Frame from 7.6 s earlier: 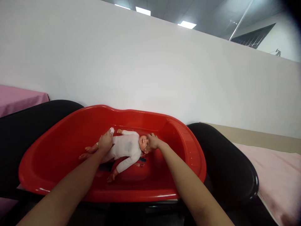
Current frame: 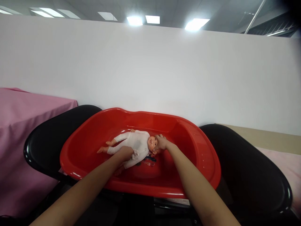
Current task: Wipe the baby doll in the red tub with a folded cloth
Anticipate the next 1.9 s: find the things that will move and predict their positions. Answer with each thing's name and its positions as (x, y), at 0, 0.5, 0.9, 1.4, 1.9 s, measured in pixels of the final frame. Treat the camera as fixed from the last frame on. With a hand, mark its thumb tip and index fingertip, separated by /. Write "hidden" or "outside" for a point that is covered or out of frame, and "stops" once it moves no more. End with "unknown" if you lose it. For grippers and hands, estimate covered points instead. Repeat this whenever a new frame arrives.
small white patterned cloth: hidden (147, 157) (132, 173) (135, 167) (140, 140)

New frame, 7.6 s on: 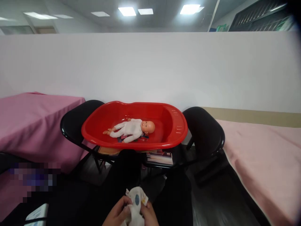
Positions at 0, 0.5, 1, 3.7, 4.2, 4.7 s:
small white patterned cloth: (135, 206) (128, 210) (132, 195) (137, 180) (140, 178) (138, 181)
right hand: (140, 201)/(138, 201) (139, 192)/(133, 191) (136, 192)/(135, 186) (140, 175)/(138, 176) (143, 172)/(141, 171) (143, 175)/(142, 176)

